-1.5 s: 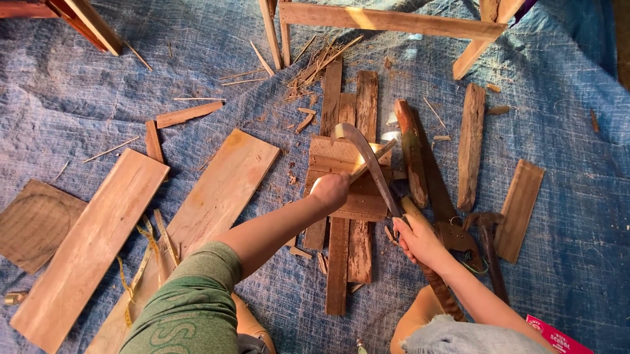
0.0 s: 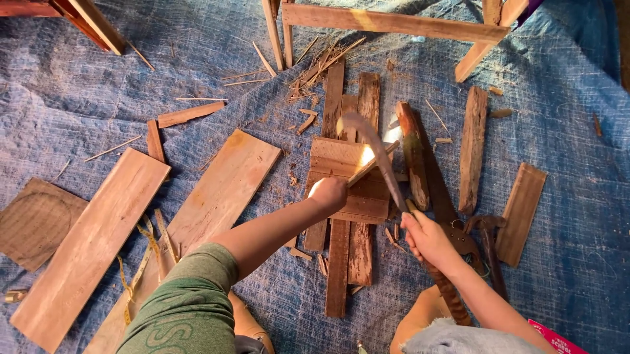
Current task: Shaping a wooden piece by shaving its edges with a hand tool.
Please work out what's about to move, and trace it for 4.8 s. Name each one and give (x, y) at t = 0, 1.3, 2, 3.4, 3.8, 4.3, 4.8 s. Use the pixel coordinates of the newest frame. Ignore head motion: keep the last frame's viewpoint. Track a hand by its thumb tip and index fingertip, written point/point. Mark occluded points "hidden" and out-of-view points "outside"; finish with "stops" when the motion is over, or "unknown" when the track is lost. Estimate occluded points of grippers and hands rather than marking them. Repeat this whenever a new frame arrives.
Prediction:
long-handled billhook knife: (407, 213) (401, 216) (398, 218) (449, 216) (432, 224) (465, 243) (446, 215)
small tool with light wooden handle: (411, 206) (411, 206) (411, 206) (411, 206) (412, 214) (441, 230) (441, 229)
right hand: (406, 216)/(403, 230) (399, 219)/(402, 233) (395, 218)/(396, 234) (429, 224)/(444, 224) (416, 233)/(434, 215) (451, 252)/(468, 243) (443, 223)/(435, 221)

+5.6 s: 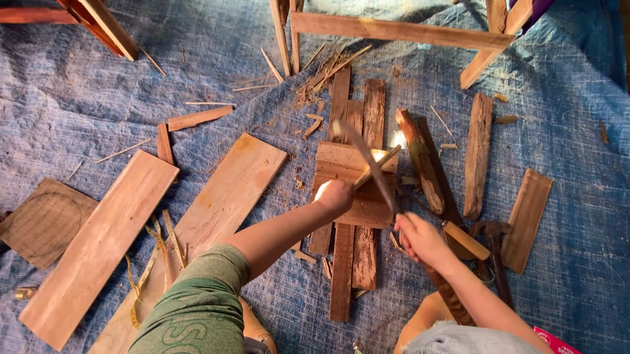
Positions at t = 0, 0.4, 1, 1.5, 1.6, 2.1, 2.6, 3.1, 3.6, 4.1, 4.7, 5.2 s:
long-handled billhook knife: (399, 216) (406, 214) (409, 210) (420, 203) (399, 217) (399, 218) (404, 215) (408, 213) (414, 210) (419, 206) (398, 215) (401, 217)
right hand: (400, 214)/(398, 231) (407, 214)/(404, 231) (410, 210)/(407, 228) (419, 202)/(414, 219) (399, 218)/(400, 236) (402, 220)/(404, 237) (406, 215)/(407, 234) (409, 216)/(411, 234) (415, 212)/(414, 231) (417, 207)/(416, 225) (400, 217)/(404, 235) (401, 218)/(404, 236)

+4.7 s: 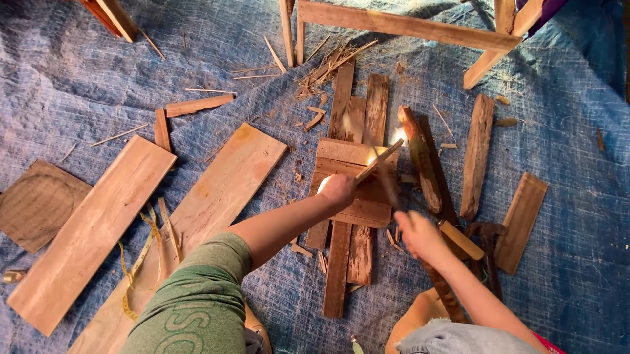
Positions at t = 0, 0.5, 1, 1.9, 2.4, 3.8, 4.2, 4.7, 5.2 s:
shaped wooden cutout: (375, 164) (375, 164) (375, 167) (375, 165) (366, 155) (358, 149) (370, 152) (403, 158) (394, 174)
long-handled billhook knife: (399, 211) (401, 213) (400, 216) (397, 218) (450, 222) (413, 247) stops
left hand: (348, 189)/(346, 193) (348, 190)/(345, 193) (351, 190)/(346, 196) (350, 188)/(346, 192) (345, 181)/(347, 185) (337, 186)/(340, 185) (346, 194)/(350, 191) (362, 213)/(369, 202) (328, 168)/(354, 129)
right hand: (400, 213)/(403, 231) (401, 214)/(403, 232) (400, 216)/(402, 236) (398, 219)/(401, 237) (441, 224)/(440, 233) outside (414, 196)/(421, 171) (410, 181)/(412, 165) (413, 183)/(409, 174)

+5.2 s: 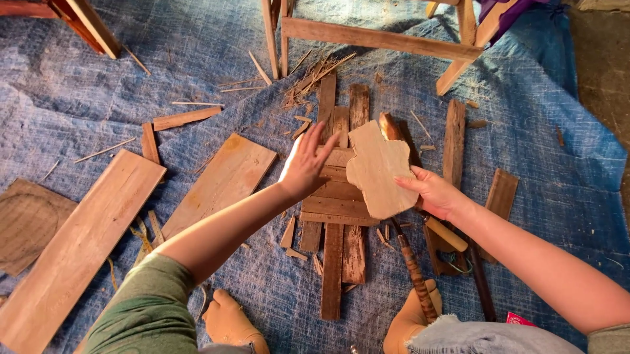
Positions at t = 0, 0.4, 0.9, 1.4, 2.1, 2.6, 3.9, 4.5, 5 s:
shaped wooden cutout: (381, 171) (377, 184) (370, 185) (350, 183) (341, 189) (338, 190) (340, 190) (341, 189) (343, 172)
long-handled billhook knife: (401, 236) (401, 236) (401, 236) (401, 236) (424, 223) (409, 216) (400, 213) (398, 214) (428, 214)
left hand: (319, 168)/(343, 129) (346, 159)/(372, 138) (340, 160)/(361, 148) (323, 177)/(320, 168) (317, 201)/(307, 203) (315, 201)/(308, 205) (318, 199)/(310, 204) (318, 198)/(310, 203) (315, 188)/(309, 171)
right hand: (399, 179)/(394, 171) (395, 185)/(388, 177) (396, 185)/(390, 174) (418, 229)/(426, 220) (409, 237)/(408, 242) (400, 228)/(402, 245) (392, 223)/(394, 235) (392, 223)/(397, 238) (424, 224)/(416, 237)

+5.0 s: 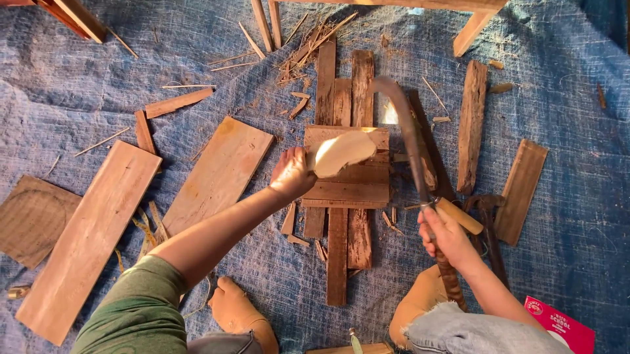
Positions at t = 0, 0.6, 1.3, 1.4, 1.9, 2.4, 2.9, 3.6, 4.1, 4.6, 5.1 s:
shaped wooden cutout: (341, 154) (346, 144) (353, 143) (352, 145) (349, 153) (352, 160) (344, 174) (368, 170) (370, 161) stops
long-handled billhook knife: (427, 206) (428, 216) (442, 202) (441, 203) (433, 200) (432, 201) (422, 209) (431, 220) (416, 226) (422, 217) (420, 214)
left hand: (312, 174)/(304, 155) (357, 177)/(325, 165) (353, 168)/(337, 172) (354, 171)/(338, 173) (345, 169)/(340, 163) (347, 171)/(333, 157) (335, 186)/(327, 176) (363, 185)/(358, 174) (363, 188)/(353, 187) stops
right hand: (429, 210)/(420, 223) (431, 220)/(426, 234) (444, 203)/(441, 217) (440, 205)/(436, 217) (432, 203)/(427, 211) (433, 200)/(426, 212) (424, 211)/(417, 221) (425, 220)/(425, 240) (414, 226)/(414, 242) (421, 219)/(416, 232) (419, 216)/(415, 232)

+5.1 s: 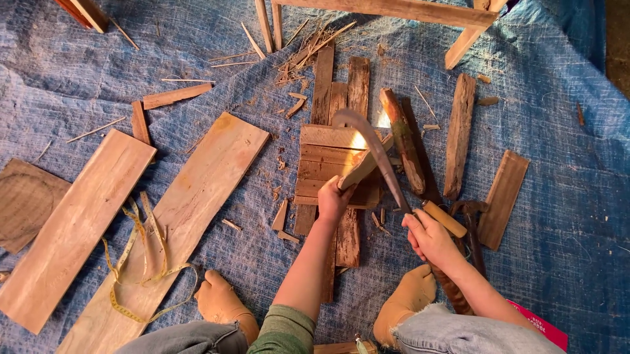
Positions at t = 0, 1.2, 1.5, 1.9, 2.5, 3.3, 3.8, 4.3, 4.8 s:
shaped wooden cutout: (363, 163) (350, 158) (350, 158) (352, 157) stops
long-handled billhook knife: (409, 214) (387, 194) (378, 196) (378, 200) (383, 197) (382, 195) (389, 189) (387, 193) (382, 199)
left hand: (358, 186)/(350, 185) (344, 179)/(334, 178) stops
right hand: (408, 216)/(404, 231) (386, 196)/(384, 210) (379, 197)/(379, 214) (379, 201)/(380, 216) (382, 197)/(384, 212) (380, 197)/(382, 213) (387, 190)/(389, 206) (387, 196)/(389, 212) (383, 199)/(385, 215)

